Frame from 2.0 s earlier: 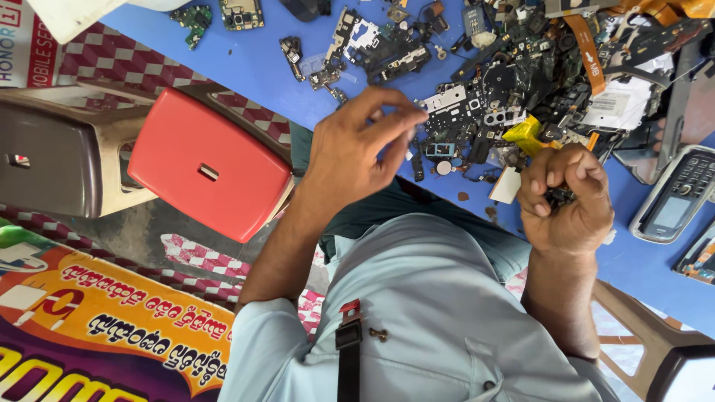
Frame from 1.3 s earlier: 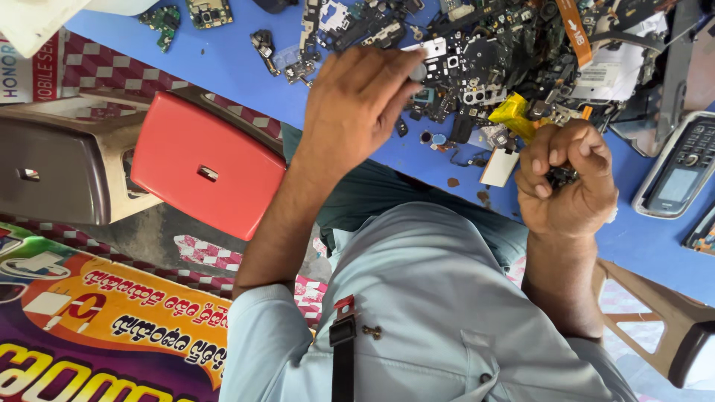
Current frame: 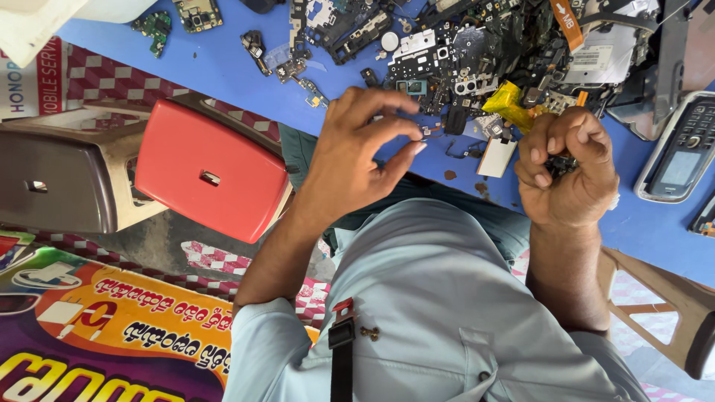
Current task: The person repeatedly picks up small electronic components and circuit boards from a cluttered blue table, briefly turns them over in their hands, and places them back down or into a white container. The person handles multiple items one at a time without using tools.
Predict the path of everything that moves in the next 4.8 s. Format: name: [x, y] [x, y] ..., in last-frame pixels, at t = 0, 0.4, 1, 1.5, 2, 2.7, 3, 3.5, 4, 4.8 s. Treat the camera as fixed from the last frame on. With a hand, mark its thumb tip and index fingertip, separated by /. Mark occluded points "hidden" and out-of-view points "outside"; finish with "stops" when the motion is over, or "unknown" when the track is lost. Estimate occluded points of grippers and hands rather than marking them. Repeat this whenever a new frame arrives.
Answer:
bunch of small dark phone components: [560, 165] [558, 166] [556, 166] [556, 167] [553, 168] [549, 156] [572, 156] [569, 158] [551, 154] [594, 158]
left hand: [415, 146]/[411, 138] [399, 120]/[402, 108] [452, 157]/[453, 112] [438, 119]/[430, 114] [447, 133]/[443, 115] [485, 135]/[488, 113] [453, 128]/[454, 112] [452, 122]/[448, 116] [527, 161]/[536, 141] [434, 149]/[424, 135]
right hand: [585, 131]/[561, 155] [582, 132]/[558, 156] [577, 133]/[555, 155] [577, 133]/[555, 155] [574, 134]/[552, 156] [582, 112]/[540, 144] [608, 124]/[566, 150] [599, 128]/[560, 150] [598, 114]/[539, 136] [638, 123]/[588, 154]

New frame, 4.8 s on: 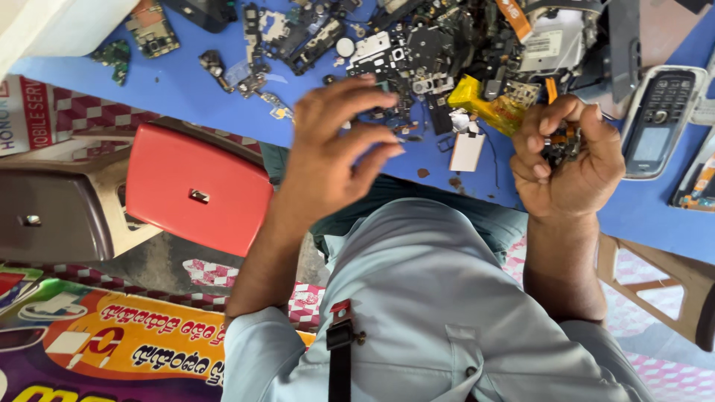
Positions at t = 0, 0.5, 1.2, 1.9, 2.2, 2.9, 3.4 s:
bunch of small dark phone components: [563, 145] [560, 146] [561, 147] [566, 145] [558, 144] [551, 147] [549, 144]
tiny blue and silver component: hidden [340, 127] [335, 110] [222, 92] [274, 110] hidden hidden
tiny dark camera module: hidden hidden hidden hidden hidden [387, 103] [352, 86]
left hand: [398, 152]/[386, 140] [339, 138]/[326, 130] [327, 115]/[324, 101] [228, 99]/[209, 91] [274, 118]/[261, 106] [388, 125]/[392, 112] [339, 97]/[353, 78]
right hand: [603, 106]/[556, 141] [595, 107]/[552, 139] [592, 110]/[554, 140] [594, 111]/[560, 140] [587, 107]/[552, 138] [577, 118]/[544, 145] [574, 116]/[543, 143]

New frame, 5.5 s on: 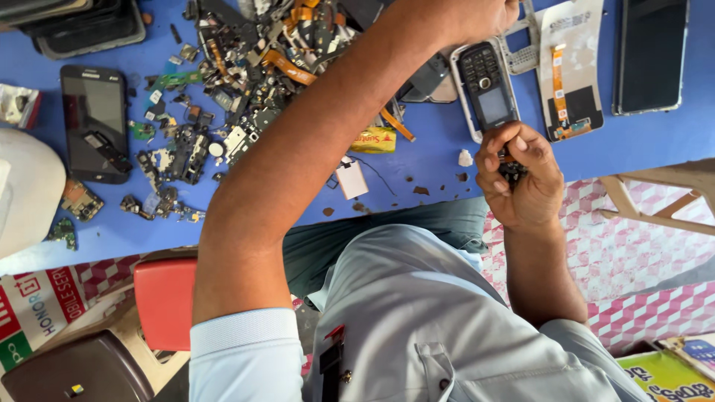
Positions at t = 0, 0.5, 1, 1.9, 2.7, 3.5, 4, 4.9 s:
bunch of small dark phone components: [511, 168] [509, 172] [507, 177] [501, 182] hidden [478, 152] [475, 148] [394, 174]
right hand: [523, 139]/[500, 150] [522, 145]/[497, 154] [517, 147]/[495, 154] [511, 151]/[490, 158] [468, 134]/[439, 146] [481, 117]/[468, 139] [478, 114]/[468, 138] [380, 153]/[376, 158]

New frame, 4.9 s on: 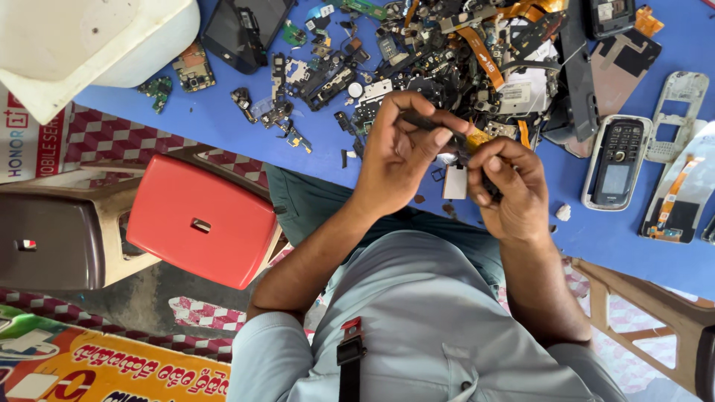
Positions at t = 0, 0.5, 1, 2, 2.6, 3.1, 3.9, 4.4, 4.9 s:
bunch of small dark phone components: [490, 185] [494, 185] [506, 185] [559, 186] [544, 181] [544, 183] [545, 184] [547, 182] [540, 184]
long black plastic speaker module: [433, 126] [429, 117] [441, 160] [393, 110] hidden hidden hidden [390, 113] [394, 124]
left hand: [442, 133]/[430, 112] [425, 119]/[422, 101] [474, 172]/[473, 149] [404, 111]/[395, 108] [443, 187]/[472, 160] [436, 172]/[434, 138] [449, 158]/[440, 132] [408, 110]/[400, 85] [369, 164]/[378, 78]
right hand: [493, 160]/[478, 163] [496, 156]/[488, 158] [502, 162]/[498, 165] [587, 169]/[564, 173] [563, 160]/[540, 170] [561, 161]/[539, 172] [561, 163]/[540, 171] [563, 160]/[542, 172] [549, 162]/[535, 168]

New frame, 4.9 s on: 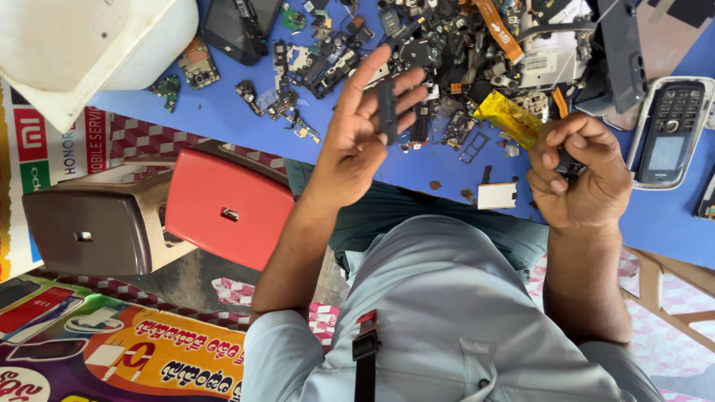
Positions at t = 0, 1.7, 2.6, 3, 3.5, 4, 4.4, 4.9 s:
bunch of small dark phone components: [569, 164] [575, 162] [575, 172] [575, 172] [572, 170] [504, 158] [510, 163] [502, 166]
long black plastic speaker module: [387, 111] hidden outside stops
small silver metal component: hidden hidden hidden hidden [411, 84] [469, 128] [484, 133] [484, 131]
right hand: [579, 138]/[562, 147] [598, 150]/[571, 157] [605, 169]/[568, 164] [605, 168]/[569, 165] [599, 165]/[562, 161] [510, 131]/[489, 125] [506, 137]/[495, 125] [497, 134]/[490, 127]

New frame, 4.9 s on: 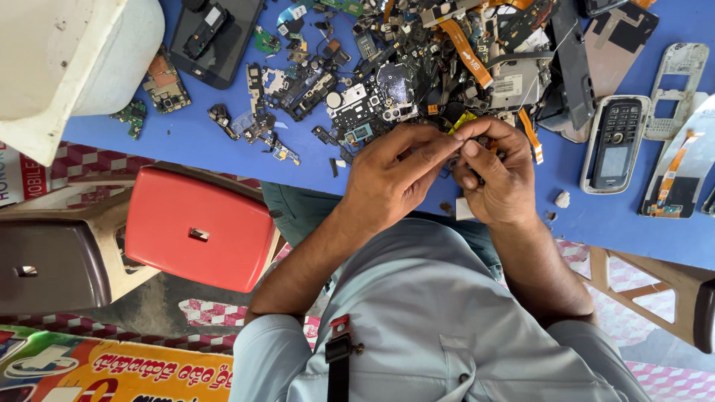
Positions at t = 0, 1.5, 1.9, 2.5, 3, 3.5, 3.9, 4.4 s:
bunch of small dark phone components: [476, 173] [568, 170] [563, 170] [555, 171] [552, 172] [555, 172] [555, 165] [557, 167]
small black and silver circuit board: [222, 119] [222, 119] [222, 119] [222, 119] [214, 126] [185, 129] [173, 143] [173, 143]
left hand: [446, 154]/[457, 134] [380, 180]/[374, 167] [127, 136]/[110, 134] [189, 129]/[166, 121] [216, 141]/[204, 106] [205, 141]/[186, 121] [312, 200]/[293, 194] [463, 254]/[452, 223]
right hand: [471, 144]/[464, 138] [586, 143]/[575, 143] [561, 150]/[557, 145] [561, 147]/[556, 149] [561, 145]/[554, 155] [563, 149]/[556, 155] [570, 145]/[556, 157] [574, 153]/[557, 156]

